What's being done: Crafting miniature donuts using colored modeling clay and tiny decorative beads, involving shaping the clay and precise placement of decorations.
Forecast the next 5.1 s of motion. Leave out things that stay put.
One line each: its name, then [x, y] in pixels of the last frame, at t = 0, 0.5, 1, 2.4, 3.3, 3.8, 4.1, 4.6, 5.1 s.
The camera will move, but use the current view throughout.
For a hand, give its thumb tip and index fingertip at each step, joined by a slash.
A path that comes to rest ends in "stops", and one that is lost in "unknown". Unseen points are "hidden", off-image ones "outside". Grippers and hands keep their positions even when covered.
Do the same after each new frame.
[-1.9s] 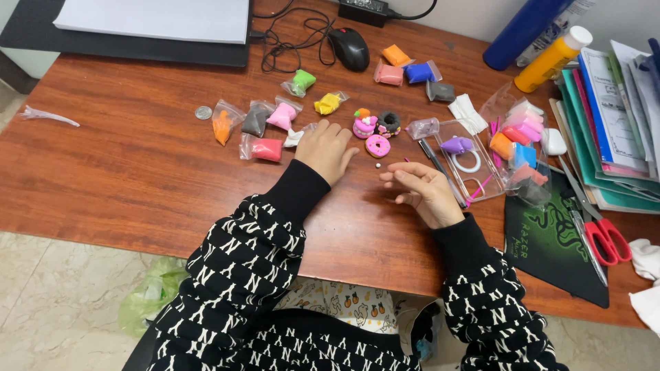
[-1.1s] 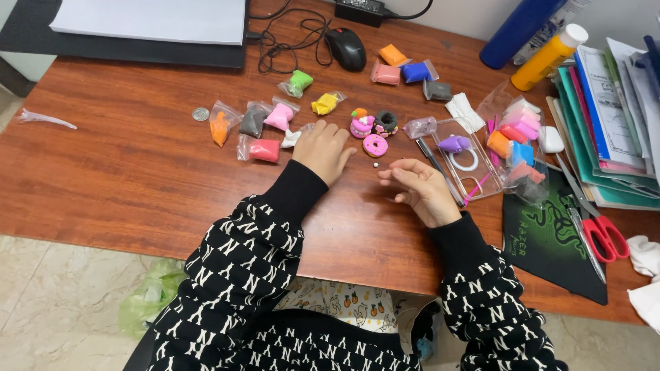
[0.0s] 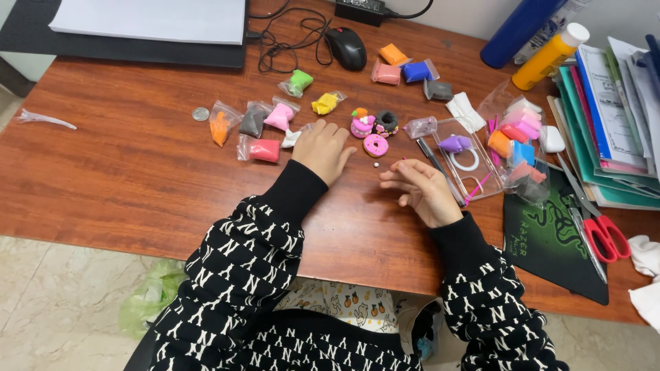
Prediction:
right hand: [400, 164]/[392, 167] [397, 170]/[393, 160] [397, 173]/[395, 166] [396, 172]/[391, 168] [373, 185]/[370, 181] [394, 172]/[381, 161] [395, 179]/[375, 162] [391, 180]/[379, 166] [382, 173]/[383, 170]

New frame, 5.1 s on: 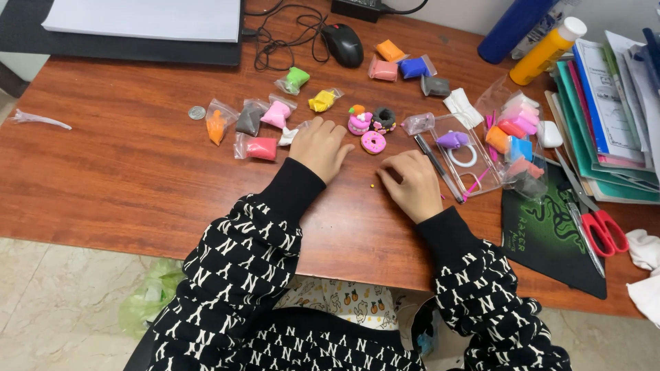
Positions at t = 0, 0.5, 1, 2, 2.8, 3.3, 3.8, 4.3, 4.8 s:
small white clay piece: hidden [385, 171] hidden hidden hidden hidden hidden hidden [370, 169]
left hand: [349, 146]/[339, 140] [350, 145]/[339, 140] [351, 145]/[340, 140] [352, 147]/[341, 142] [349, 111]/[388, 108] [352, 110]/[402, 103] [349, 110]/[399, 106] [350, 112]/[404, 112] [349, 113]/[401, 113]
right hand: [381, 169]/[381, 167] [394, 176]/[387, 170] [397, 183]/[385, 171] [398, 191]/[385, 181] [403, 184]/[386, 156] [386, 195]/[373, 170] [383, 193]/[369, 168] [377, 182]/[370, 169] [396, 161]/[393, 150]

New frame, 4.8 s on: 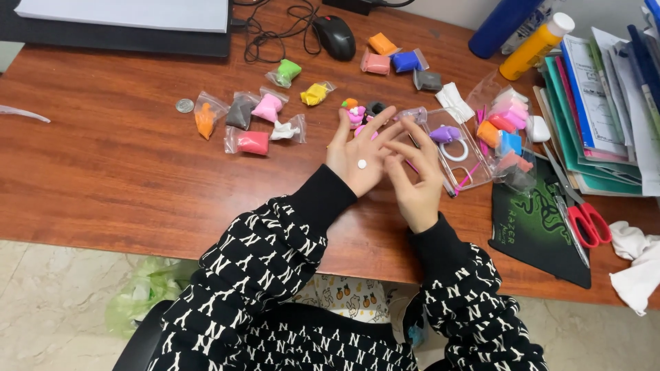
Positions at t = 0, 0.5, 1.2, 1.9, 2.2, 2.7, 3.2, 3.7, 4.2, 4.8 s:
small white clay piece: [362, 164] [336, 146] [339, 148] [358, 159] [358, 160] [365, 165] [368, 163] [376, 167] [373, 183] [373, 183]
tiny yellow clay ball: hidden hidden hidden hidden hidden [366, 166] [369, 164] [378, 167] [373, 183] [373, 183]
left hand: [341, 106]/[393, 107] [306, 93]/[353, 83] [312, 93]/[357, 85] [337, 104]/[384, 98] [338, 104]/[385, 99] [351, 108]/[399, 106] [356, 108]/[407, 108] [338, 98]/[389, 93] [293, 76]/[338, 61] [326, 128]/[323, 125]
right hand: [388, 155]/[385, 144] [377, 188]/[366, 182] [381, 180]/[370, 172] [377, 178]/[364, 159] [374, 179]/[359, 159] [370, 167]/[371, 160] [369, 163]/[375, 157] [375, 169]/[379, 161] [375, 183]/[373, 178] [470, 142]/[457, 136]

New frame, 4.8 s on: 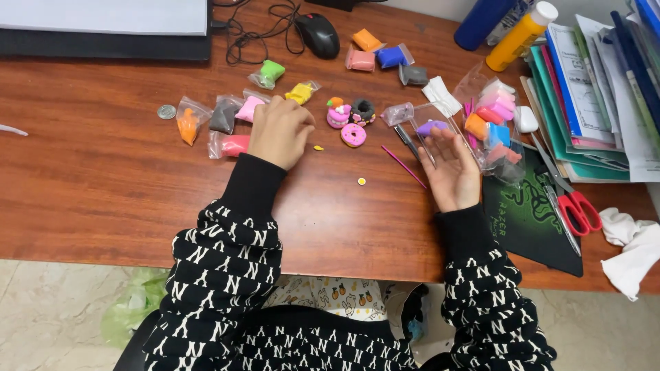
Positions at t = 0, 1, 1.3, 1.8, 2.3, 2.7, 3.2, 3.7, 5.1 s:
small yellow clay scrap: [319, 147] [363, 160] [377, 163] hidden hidden hidden hidden [389, 171] hidden
left hand: [312, 129]/[310, 125] [322, 146]/[319, 140] [375, 163]/[374, 156] [382, 167]/[380, 151] [386, 167]/[387, 163] [380, 167]/[378, 162] [381, 168]/[385, 165] [383, 167]/[388, 167] [382, 169]/[383, 163]
right hand: [457, 137]/[444, 131] [421, 149]/[408, 146] [380, 167]/[381, 160] [375, 169]/[375, 157] [381, 167]/[379, 158] [383, 170]/[379, 155] [377, 172]/[379, 160] [386, 167]/[388, 165] [387, 169]/[384, 169]

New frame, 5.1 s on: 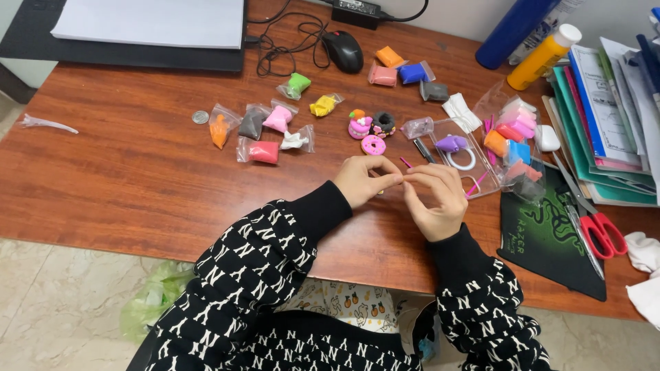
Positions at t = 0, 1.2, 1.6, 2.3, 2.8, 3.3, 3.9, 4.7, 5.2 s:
left hand: [401, 179]/[402, 172] [364, 155]/[367, 155] [360, 159]/[356, 156] [360, 160]/[354, 159] [356, 157]/[353, 154] [353, 158]/[350, 154] [352, 160]/[351, 154] [358, 161]/[355, 150] [360, 160]/[357, 147]
right hand: [406, 177]/[404, 177] [422, 170]/[420, 163] [423, 171]/[426, 165] [422, 170]/[418, 169] [419, 171]/[414, 164] [415, 173]/[412, 169] [400, 164]/[399, 154] [399, 157]/[397, 156] [391, 161]/[388, 155]

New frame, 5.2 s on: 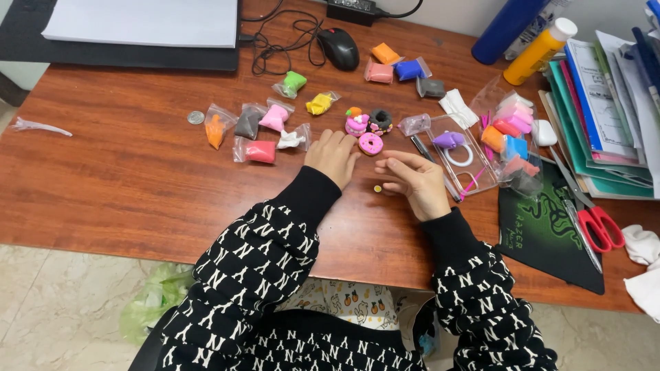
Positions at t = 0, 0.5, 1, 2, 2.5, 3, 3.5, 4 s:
left hand: [357, 158]/[353, 145] [357, 157]/[353, 146] [357, 156]/[353, 144] [357, 152]/[352, 145] [349, 146]/[346, 141] [361, 143]/[366, 142] stops

